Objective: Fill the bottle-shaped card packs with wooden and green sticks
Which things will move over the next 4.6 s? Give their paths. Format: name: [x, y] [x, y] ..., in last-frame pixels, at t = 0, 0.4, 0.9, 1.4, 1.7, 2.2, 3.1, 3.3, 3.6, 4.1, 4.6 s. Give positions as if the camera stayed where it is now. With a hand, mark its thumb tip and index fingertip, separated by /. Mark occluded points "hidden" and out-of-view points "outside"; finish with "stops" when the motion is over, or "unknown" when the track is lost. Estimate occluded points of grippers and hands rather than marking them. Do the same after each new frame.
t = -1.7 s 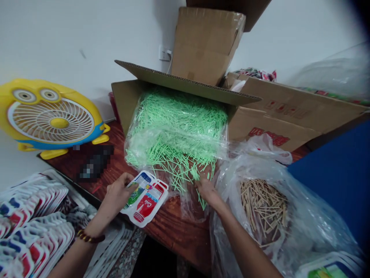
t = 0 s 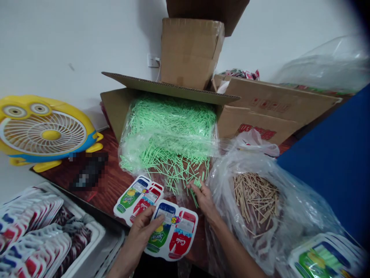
bottle-shaped card pack: [171, 231] [179, 249] [179, 248] [191, 248] [194, 245] [194, 236] [186, 224] [182, 219] [183, 224] [190, 222] [191, 222]
bunch of green sticks: [197, 183] [197, 186] [200, 183] [203, 197] [203, 202] [191, 210] [179, 206] [178, 204] [177, 209] [184, 212] [183, 208]
left hand: [167, 215]/[165, 215] [174, 221]/[175, 224] [175, 219]/[174, 224] [186, 216]/[186, 224] [187, 214]/[188, 221] [186, 210]/[188, 212] [174, 204]/[176, 208] [173, 202]/[177, 205] [175, 202]/[178, 206] [179, 203]/[182, 204] [186, 213]/[190, 205]
right hand: [192, 184]/[189, 185] [196, 180]/[191, 180] [196, 183]/[192, 184] [205, 190]/[202, 185] [204, 197]/[199, 194] [194, 191]/[186, 191] [191, 187]/[187, 187] [189, 200]/[181, 189] [187, 207]/[177, 199] [194, 201]/[196, 211] [194, 205]/[193, 206]

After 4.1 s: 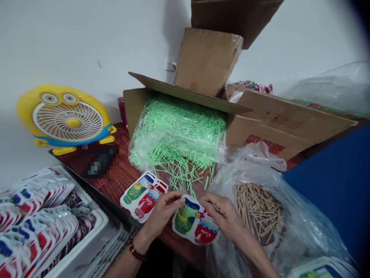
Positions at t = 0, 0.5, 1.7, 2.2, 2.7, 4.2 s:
bottle-shaped card pack: [195, 222] [195, 222] [207, 236] [211, 256] [224, 259] [206, 233]
bunch of green sticks: [190, 212] [189, 208] [199, 219] hidden hidden hidden
left hand: [186, 202]/[188, 204] [191, 213]/[194, 206] [210, 226]/[206, 218] [222, 246]/[217, 241] [232, 256]/[224, 248] [213, 232]/[206, 232]
right hand: [201, 202]/[202, 213] [199, 206]/[198, 207] [213, 218]/[212, 222] [224, 237]/[223, 240] [234, 244]/[233, 248] [272, 207]/[264, 201]

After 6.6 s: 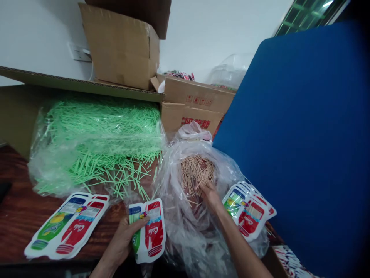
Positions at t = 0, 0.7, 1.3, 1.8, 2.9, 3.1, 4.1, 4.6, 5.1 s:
bottle-shaped card pack: [147, 229] [147, 230] [147, 230] [159, 238] [173, 253] [172, 253] [173, 258] [171, 239] [168, 227]
bunch of wooden sticks: [202, 184] [197, 194] [195, 193] [202, 199] [202, 210] [202, 209] [194, 212] [184, 214] [177, 217]
left hand: [151, 218]/[150, 218] [151, 219]/[150, 218] [151, 219]/[151, 216] [163, 227]/[162, 227] [179, 246]/[173, 248] [177, 246]/[173, 247] [177, 246]/[176, 246] [175, 230]/[176, 227] [172, 222]/[174, 220]
right hand: [198, 183]/[196, 181] [199, 187]/[197, 186] [194, 194]/[191, 194] [197, 200]/[191, 199] [198, 211]/[189, 208] [197, 210]/[188, 208] [192, 208]/[190, 206] [187, 208]/[180, 197] [187, 211]/[181, 208]

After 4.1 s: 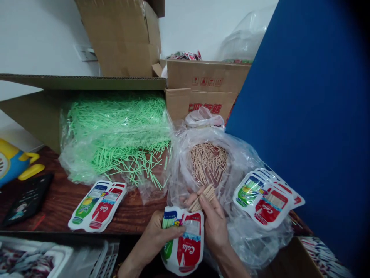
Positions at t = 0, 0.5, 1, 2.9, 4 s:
bottle-shaped card pack: [183, 239] [180, 223] [176, 212] hidden [239, 183]
bunch of wooden sticks: [202, 198] [191, 200] [185, 203] hidden hidden
left hand: [186, 229]/[185, 229] [183, 215]/[184, 212] [181, 207]/[182, 205] [194, 201]/[196, 196] [89, 200]/[87, 195]
right hand: [200, 195]/[198, 193] [194, 195]/[186, 184] [194, 197]/[188, 195] unknown

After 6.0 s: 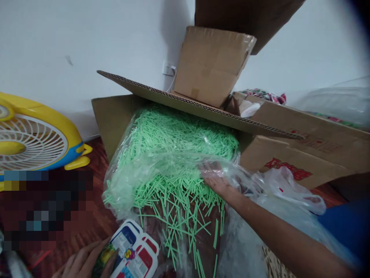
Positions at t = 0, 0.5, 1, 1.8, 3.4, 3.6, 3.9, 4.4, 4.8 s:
bottle-shaped card pack: [128, 253] [128, 253] [128, 253] [128, 253] outside outside [111, 274] [105, 273] outside
bunch of green sticks: hidden hidden hidden hidden [216, 230] [214, 229] [216, 238] [226, 244] outside

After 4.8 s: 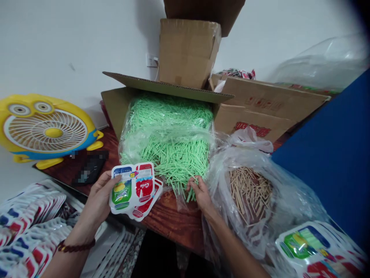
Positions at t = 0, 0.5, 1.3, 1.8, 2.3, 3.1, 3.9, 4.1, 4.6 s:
bottle-shaped card pack: [132, 187] [147, 207] [161, 232] [160, 232] [164, 239] [167, 245] [170, 252] [170, 260] [172, 257]
bunch of green sticks: [193, 188] [190, 194] [193, 182] [189, 191] [188, 187] [189, 192] [193, 195] [194, 196] [196, 193]
left hand: [125, 178]/[121, 174] [140, 196]/[140, 188] [155, 217]/[156, 208] [153, 216]/[154, 209] [158, 221]/[161, 214] [162, 226]/[165, 222] [166, 232]/[169, 230] [169, 235]/[169, 237] [174, 232]/[171, 232]
right hand: [191, 181]/[191, 182] [190, 185]/[188, 184] [191, 181]/[188, 180] [191, 196]/[188, 188] [195, 191]/[190, 191] [187, 192]/[184, 192] [190, 196]/[187, 197] [191, 196]/[189, 198] [193, 192]/[192, 190]

